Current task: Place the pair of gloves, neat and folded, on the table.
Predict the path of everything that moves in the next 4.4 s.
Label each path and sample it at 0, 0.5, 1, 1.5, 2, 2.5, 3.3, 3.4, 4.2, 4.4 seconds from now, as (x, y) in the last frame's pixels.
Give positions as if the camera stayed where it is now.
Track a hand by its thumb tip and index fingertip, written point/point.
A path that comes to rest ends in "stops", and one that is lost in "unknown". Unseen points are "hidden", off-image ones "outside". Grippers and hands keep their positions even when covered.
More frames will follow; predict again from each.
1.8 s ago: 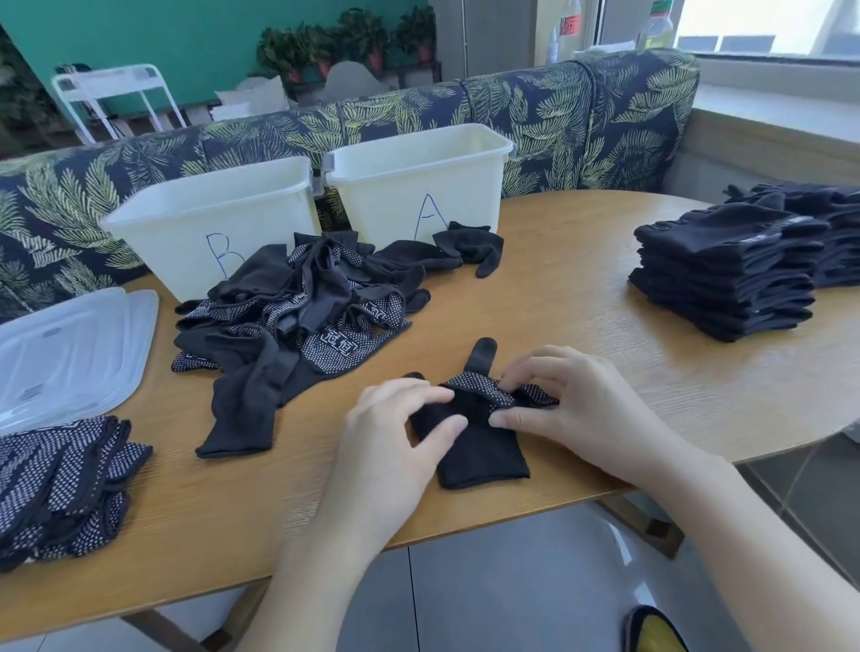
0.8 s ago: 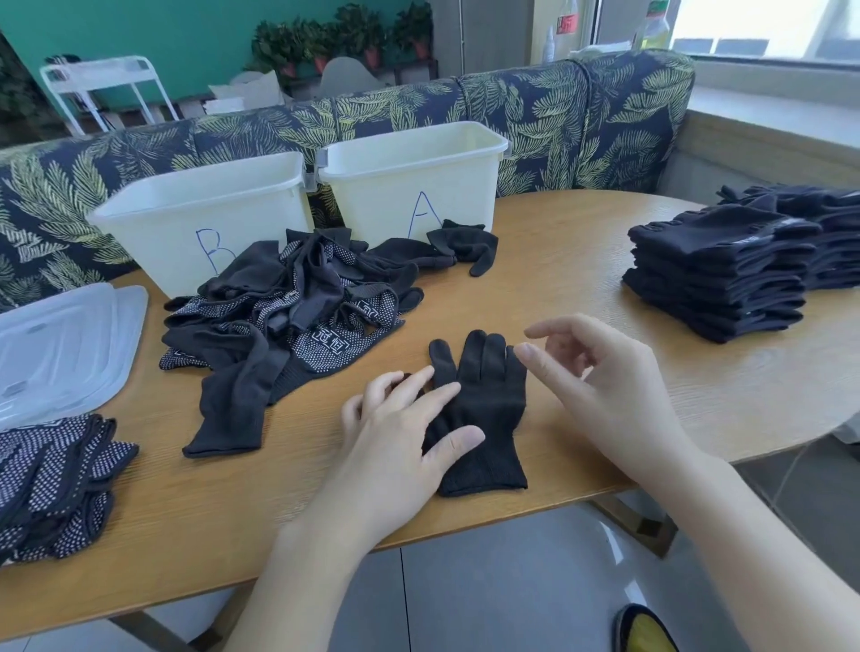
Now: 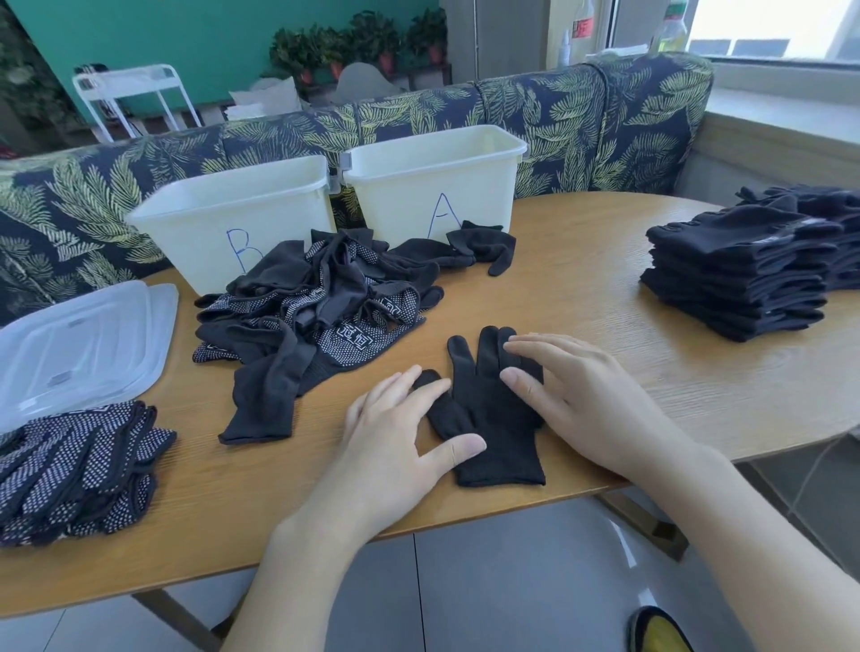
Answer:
black glove with white grip dots: (490, 410) (492, 481) stops
black glove with white grip dots: (273, 374) (273, 374) (259, 370) (322, 352) (367, 342) (398, 343) (500, 389) (500, 391) (493, 400) (492, 405)
left hand: (483, 435)/(451, 371) (326, 399)/(326, 388) (293, 397)/(289, 371) (311, 347)/(297, 311) (361, 352)/(363, 306) (385, 362)/(365, 315) (470, 392)/(475, 328) (466, 395)/(470, 332) (465, 405)/(460, 336) (468, 406)/(456, 343)
right hand: (509, 372)/(504, 346) (457, 440)/(449, 369) (452, 433)/(453, 368) (435, 399)/(431, 350) (406, 337)/(393, 317) (419, 363)/(426, 308) (503, 442)/(517, 354) (499, 445)/(513, 354) (493, 450)/(505, 357) (490, 462)/(503, 371)

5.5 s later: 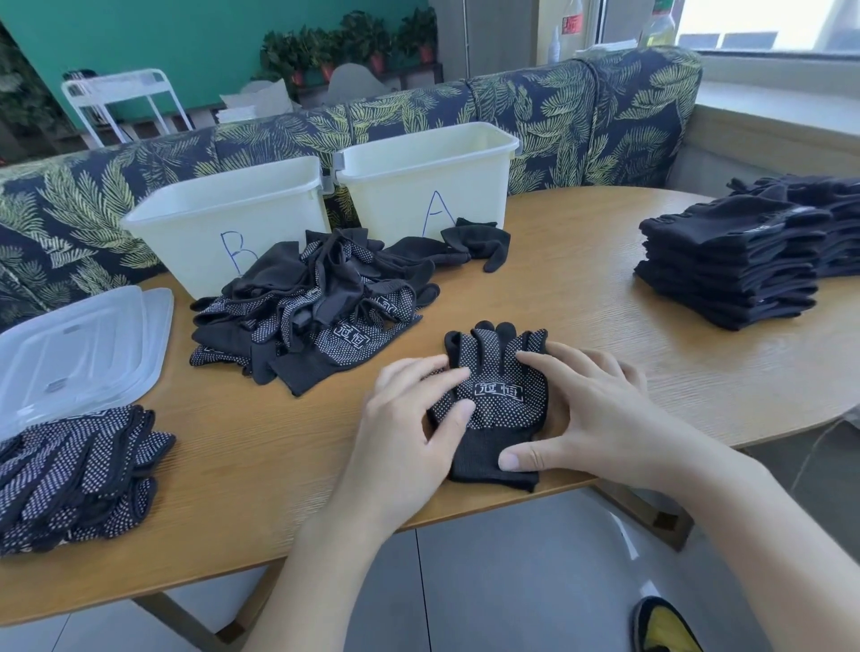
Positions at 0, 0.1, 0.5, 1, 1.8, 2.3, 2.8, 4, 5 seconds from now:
black glove with white grip dots: (492, 479) (492, 479) (492, 479) (492, 479) (492, 479) (492, 479) (492, 479) (500, 482) (507, 451)
left hand: (469, 402)/(466, 369) (491, 424)/(485, 386) (492, 430)/(483, 391) (492, 431)/(483, 393) (495, 430)/(485, 392) (493, 432)/(484, 391) (492, 430)/(485, 390) (472, 456)/(481, 443) (499, 447)/(487, 434)
right hand: (503, 461)/(511, 344) (509, 453)/(509, 343) (520, 370)/(523, 344) (511, 340)/(507, 342) (488, 331)/(483, 316) (484, 338)/(488, 320) (459, 340)/(456, 330) (506, 426)/(497, 421) (526, 440)/(535, 439)

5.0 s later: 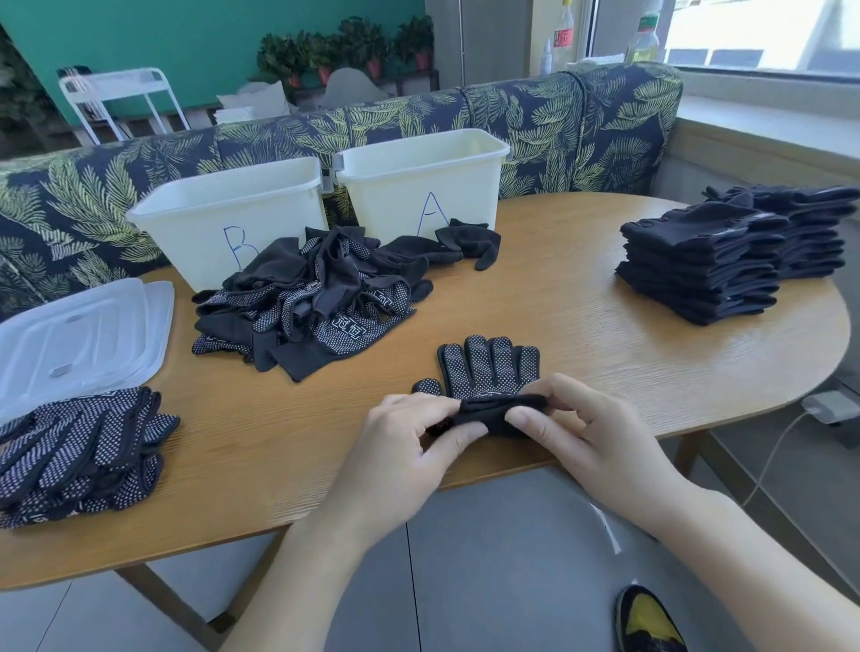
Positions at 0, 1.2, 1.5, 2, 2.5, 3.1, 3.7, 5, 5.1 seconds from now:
black glove with white grip dots: (492, 419) (486, 347) (481, 344) (481, 346) hidden hidden hidden hidden hidden
black glove with white grip dots: (486, 380) (495, 382) (481, 377) (481, 382) (483, 364) (394, 402) (240, 444) (220, 446) (225, 445)
left hand: (485, 423)/(475, 414) (462, 357)/(464, 345) (484, 391)/(475, 371) (487, 409)/(473, 361) (467, 362)/(463, 352) (379, 402)/(343, 343) (202, 441)/(186, 391) (220, 460)/(192, 440) (239, 468)/(216, 440)
right hand: (510, 415)/(518, 416) (497, 344)/(513, 333) (490, 375)/(494, 365) (496, 388)/(487, 383) (496, 323)/(491, 340) (403, 376)/(403, 362) (250, 419)/(266, 399) (250, 455)/(257, 426) (258, 454)/(260, 431)

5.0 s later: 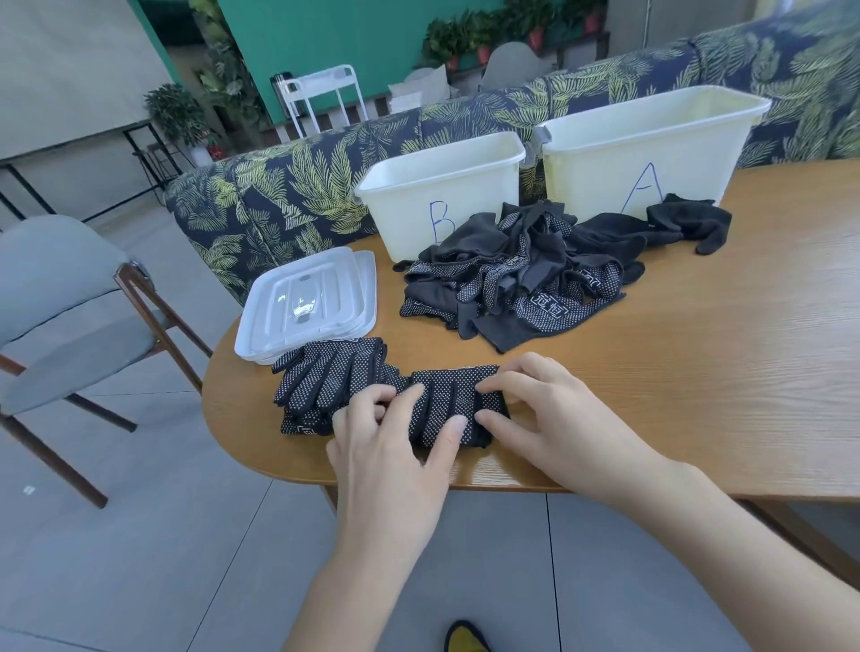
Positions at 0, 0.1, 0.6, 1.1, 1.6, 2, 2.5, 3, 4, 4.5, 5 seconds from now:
black glove with white grip dots: (543, 309) (543, 309) (543, 309) (543, 309) (550, 310) (585, 315) (645, 345) (641, 344) (699, 318) (680, 328) (656, 383)
black glove with white grip dots: hidden hidden hidden (597, 278) (597, 278) (618, 273) (645, 275) (644, 286) stops
left hand: (460, 414)/(423, 391) (476, 424)/(441, 395) (478, 405)/(449, 382) (558, 332)/(540, 303) (550, 337)/(542, 317) (599, 331)/(603, 325) (640, 374)/(664, 363) (613, 368)/(628, 352) (714, 310)/(711, 277) (674, 302)/(668, 283) (672, 364)/(645, 310)
right hand: (480, 414)/(478, 389) (486, 415)/(482, 394) (507, 414)/(500, 395) (634, 370)/(631, 352) (679, 367)/(673, 357) (682, 372)/(676, 364) (712, 371)/(701, 369) (634, 408)/(633, 389) (755, 301)/(763, 317) (749, 316)/(799, 329) (716, 343)/(688, 324)

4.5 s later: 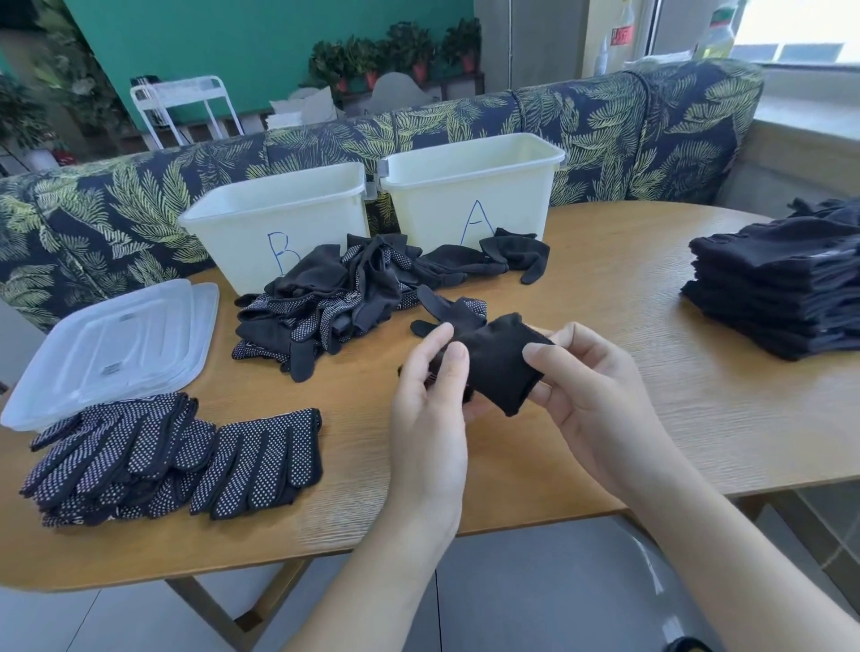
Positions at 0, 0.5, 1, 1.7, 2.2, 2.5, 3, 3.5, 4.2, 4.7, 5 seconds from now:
black glove with white grip dots: (492, 359) (479, 412) (483, 444) (442, 452) (425, 459) (487, 464) stops
black glove with white grip dots: (453, 313) (453, 313) (453, 313) (453, 313) (453, 313) (453, 313) (456, 326) (549, 346) (576, 336) (573, 339) (540, 348)
left hand: (458, 344)/(459, 324) (463, 403)/(447, 348) (463, 434)/(451, 378) (402, 423)/(387, 407) (448, 446)/(427, 394) (448, 444)/(429, 388) (457, 449)/(426, 388) (495, 426)/(446, 367) (532, 395)/(501, 329) (537, 362)/(533, 307) (502, 322)/(504, 290)
right hand: (521, 354)/(552, 366) (491, 383)/(481, 361) (508, 408)/(510, 392) (470, 417)/(473, 413) (462, 402)/(459, 383) (463, 370)/(462, 329) (493, 311)/(489, 297) (594, 347)/(613, 345) (627, 317)/(649, 295) (599, 309)/(596, 291) (531, 353)/(528, 325)

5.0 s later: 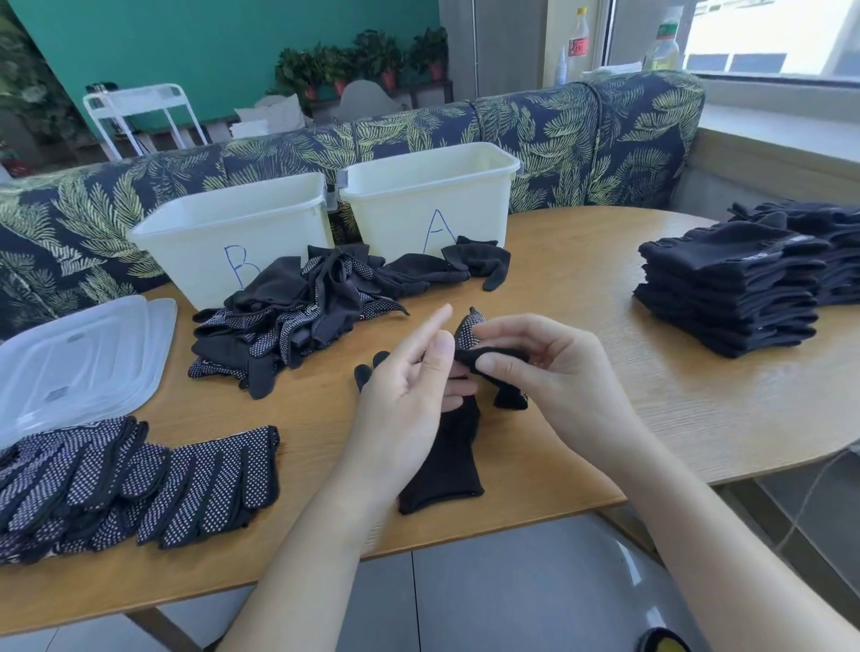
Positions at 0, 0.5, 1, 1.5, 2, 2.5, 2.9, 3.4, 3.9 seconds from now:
black glove with white grip dots: (486, 358) (462, 372) (445, 362) (437, 370) (422, 383) (423, 406) (428, 414) stops
left hand: (450, 334)/(454, 301) (446, 361)/(458, 354) (440, 366)/(434, 329) (421, 382)/(414, 335) (408, 399)/(397, 347) (420, 442)/(401, 384) (426, 452)/(405, 390) (394, 400)/(376, 369) (392, 403)/(369, 363)
right hand: (483, 362)/(479, 334) (471, 401)/(475, 356) (476, 359)/(462, 347) (448, 392)/(456, 336) (439, 428)/(445, 342) (448, 453)/(447, 365) (444, 469)/(443, 376) stops

